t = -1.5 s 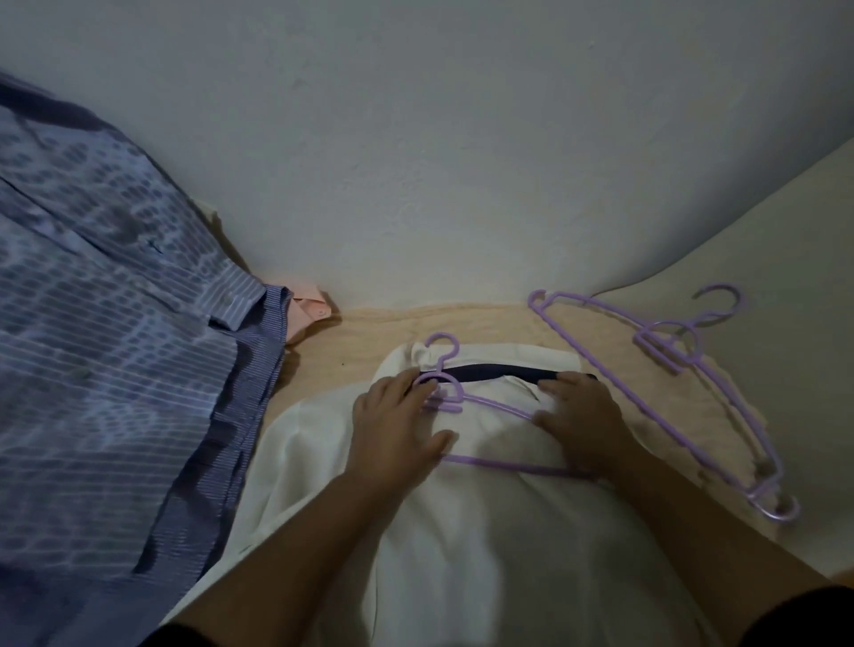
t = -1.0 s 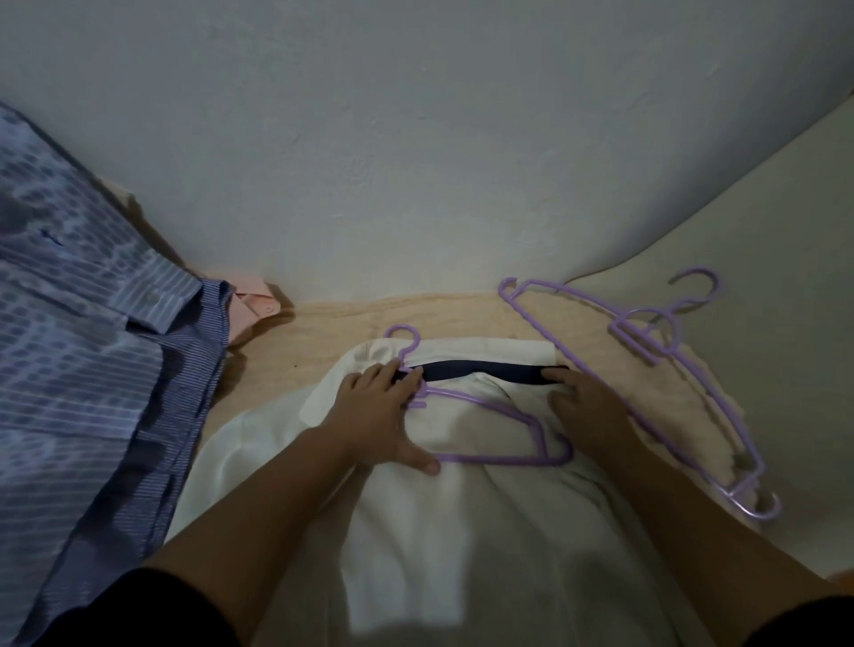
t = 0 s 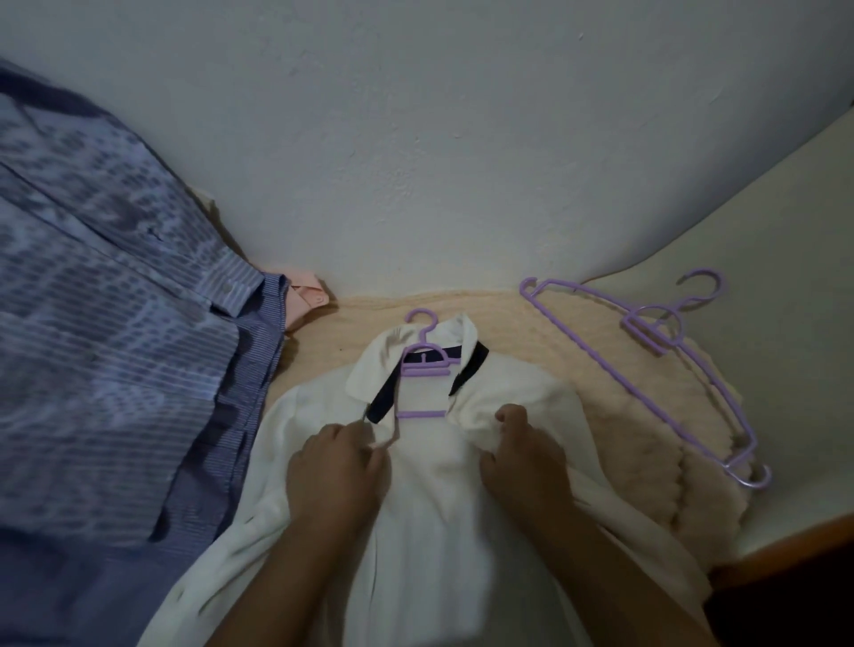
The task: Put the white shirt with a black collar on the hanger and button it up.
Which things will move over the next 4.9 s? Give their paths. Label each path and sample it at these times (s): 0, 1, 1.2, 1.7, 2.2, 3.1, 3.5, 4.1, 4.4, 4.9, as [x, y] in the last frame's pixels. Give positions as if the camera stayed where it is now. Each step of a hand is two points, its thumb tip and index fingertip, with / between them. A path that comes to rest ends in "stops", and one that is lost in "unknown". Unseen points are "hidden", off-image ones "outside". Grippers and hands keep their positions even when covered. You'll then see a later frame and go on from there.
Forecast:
white shirt with black collar: [430, 494] [428, 491] [428, 494] [426, 513] [434, 506] [435, 507] [436, 511] [443, 537] [438, 531] [433, 554]
purple plastic hanger: [424, 363] [427, 325] stops
left hand: [378, 444]/[370, 436] [403, 427]/[411, 437] [396, 422]/[409, 437] [413, 451]/[411, 476] [422, 464]/[438, 445] [435, 448]/[434, 454] [433, 439]/[438, 444] [403, 510]/[409, 513] [429, 562]/[434, 569] [419, 528]/[435, 538]
right hand: [490, 443]/[497, 409] [433, 450]/[441, 469] [429, 449]/[422, 458] [435, 466]/[428, 483] [444, 448]/[435, 453] [435, 437]/[431, 444] [441, 434]/[436, 432] [510, 533]/[494, 510] [455, 562]/[471, 598] [430, 518]/[434, 532]

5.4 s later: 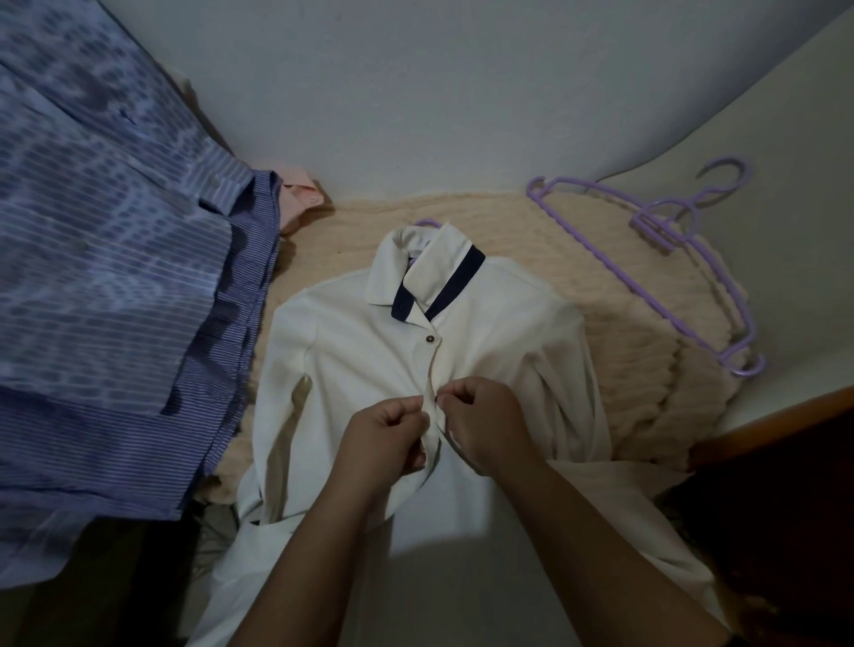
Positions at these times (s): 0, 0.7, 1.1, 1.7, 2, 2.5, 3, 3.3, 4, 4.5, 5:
white shirt with black collar: [432, 430] [435, 435] [436, 429] [435, 412] [431, 403] [443, 350] [445, 373] [458, 399] [465, 407] [458, 401] [453, 398]
left hand: [423, 416]/[439, 405] [429, 400]/[436, 405] [435, 400]/[437, 407] [398, 372]/[376, 345] [395, 355]/[400, 374] [407, 258]/[408, 274] [405, 370]/[399, 352] [414, 428]/[405, 377] [456, 392]/[450, 385] [451, 412]/[456, 415] [447, 400]/[458, 400]
right hand: [442, 393]/[432, 395] [443, 393]/[426, 387] [440, 388]/[431, 381] [458, 376]/[464, 326] [471, 344]/[470, 320] [490, 250]/[492, 231] [525, 386]/[526, 346] [565, 423]/[544, 382] [483, 368]/[471, 373] [473, 396]/[465, 400] [472, 392]/[462, 402]

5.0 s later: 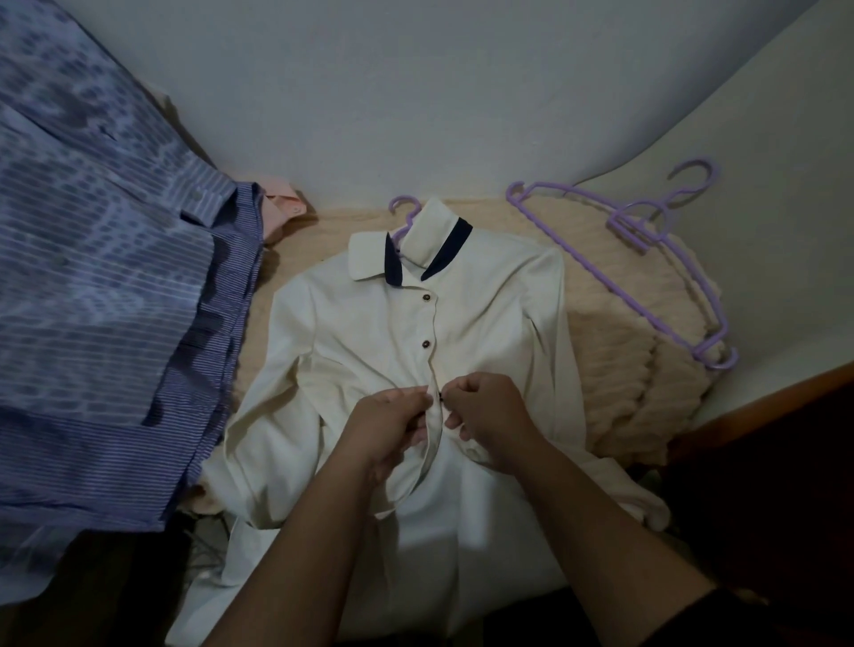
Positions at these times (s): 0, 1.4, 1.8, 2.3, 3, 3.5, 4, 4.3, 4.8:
white shirt with black collar: [435, 400] [436, 416] [441, 415] [435, 405] [432, 368] [435, 378] [437, 387] [432, 368] [426, 373]
left hand: [429, 402]/[440, 402] [442, 400]/[444, 412] [432, 404]/[441, 411] [406, 391]/[411, 394] [399, 271]/[407, 271] [380, 361]/[360, 318] [441, 424]/[424, 392] [446, 381]/[421, 362] [414, 369]/[408, 357]
right hand: [453, 393]/[445, 404] [440, 388]/[428, 392] [445, 396]/[437, 390] [463, 381]/[458, 389] [470, 257]/[466, 261] [504, 383]/[503, 354] [466, 419]/[469, 423] [451, 358]/[434, 361] [437, 370]/[441, 386]

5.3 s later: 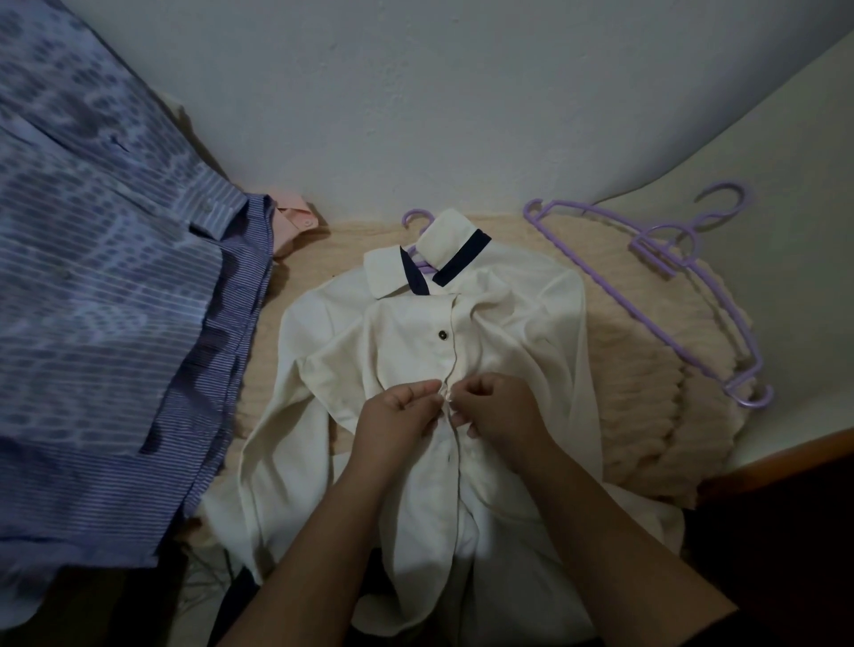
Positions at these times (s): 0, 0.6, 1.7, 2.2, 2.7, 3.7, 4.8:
white shirt with black collar: [444, 414] [450, 416] [446, 410] [446, 417] [435, 425] [443, 420] [449, 432]
left hand: [439, 394]/[443, 386] [443, 400]/[429, 378] [440, 385]/[443, 397] [461, 445]/[450, 446] [432, 457]/[434, 473] [432, 414]/[435, 411] [451, 427]/[448, 423]
right hand: [452, 393]/[449, 399] [460, 386]/[430, 373] [453, 385]/[446, 381] [475, 426]/[461, 403] [459, 451]/[445, 433] [455, 418]/[470, 414] [459, 420]/[453, 409]

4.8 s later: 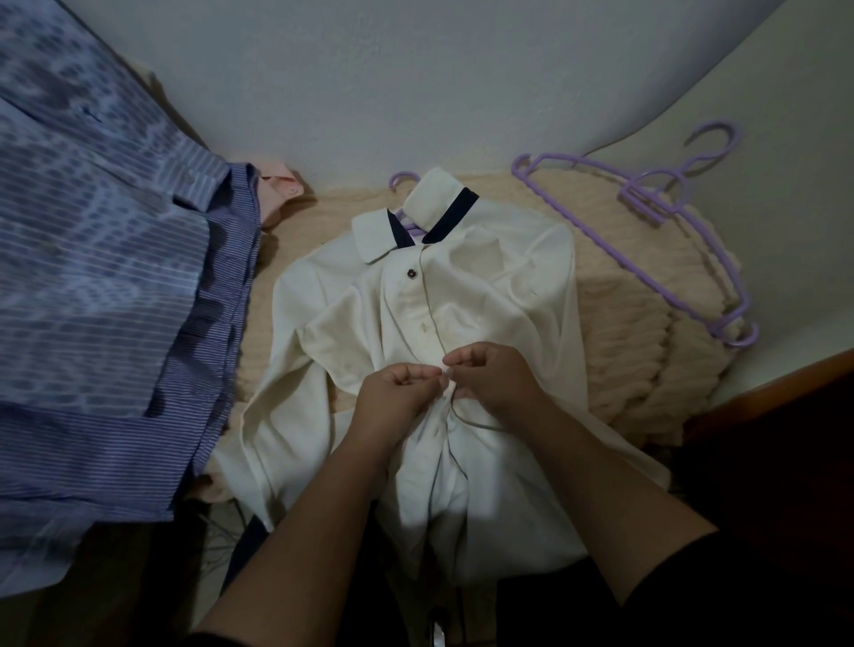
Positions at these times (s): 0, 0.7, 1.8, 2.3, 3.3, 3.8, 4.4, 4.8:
white shirt with black collar: [443, 387] [450, 378] [428, 336] [427, 324] [442, 350] [444, 341] [443, 342] [438, 337]
purple plastic hanger: [408, 223] [408, 223] [408, 223] [407, 224] [429, 216] [432, 216] [431, 231] [431, 241]
left hand: [445, 382]/[442, 379] [442, 371]/[434, 364] [403, 244]/[403, 237] [372, 206]/[374, 204] [385, 230]/[396, 203] [371, 218]/[388, 204] [371, 226]/[372, 219] [395, 198]/[388, 195]
right hand: [453, 375]/[446, 365] [472, 406]/[471, 394] [448, 233]/[444, 225] [415, 181]/[423, 200] [510, 221]/[478, 191] [492, 201]/[481, 186] [482, 205]/[480, 205] [421, 211]/[421, 168]

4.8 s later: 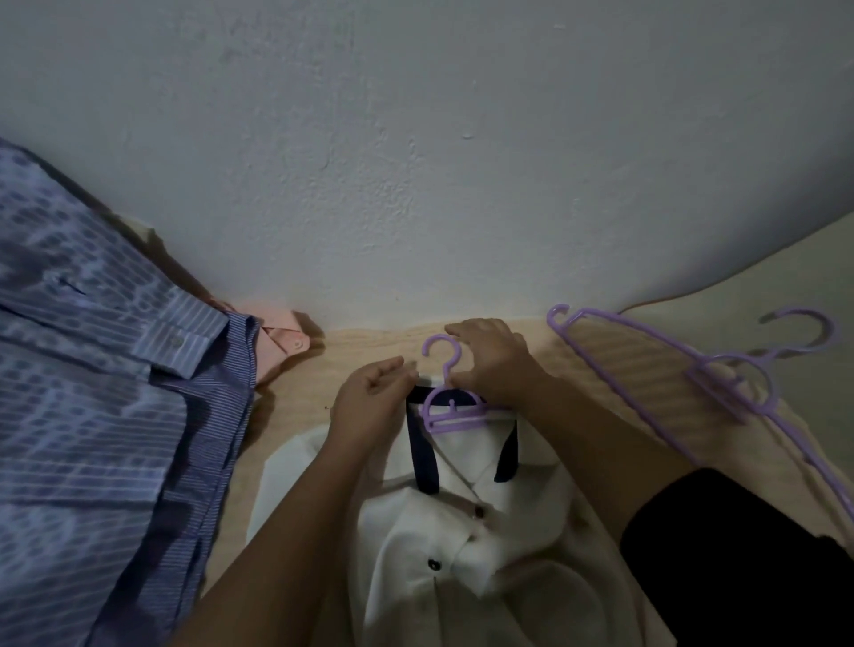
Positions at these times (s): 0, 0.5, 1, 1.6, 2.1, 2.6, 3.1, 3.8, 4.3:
white shirt with black collar: [460, 560] [455, 552] [487, 566] hidden hidden hidden hidden hidden outside
purple plastic hanger: [454, 411] [451, 410] [479, 320] hidden hidden hidden hidden hidden hidden
left hand: [415, 371]/[406, 359] [404, 377]/[415, 384] [369, 288]/[394, 285] unknown
right hand: [444, 378]/[446, 323] [442, 387]/[441, 318] [465, 273]/[490, 133] unknown

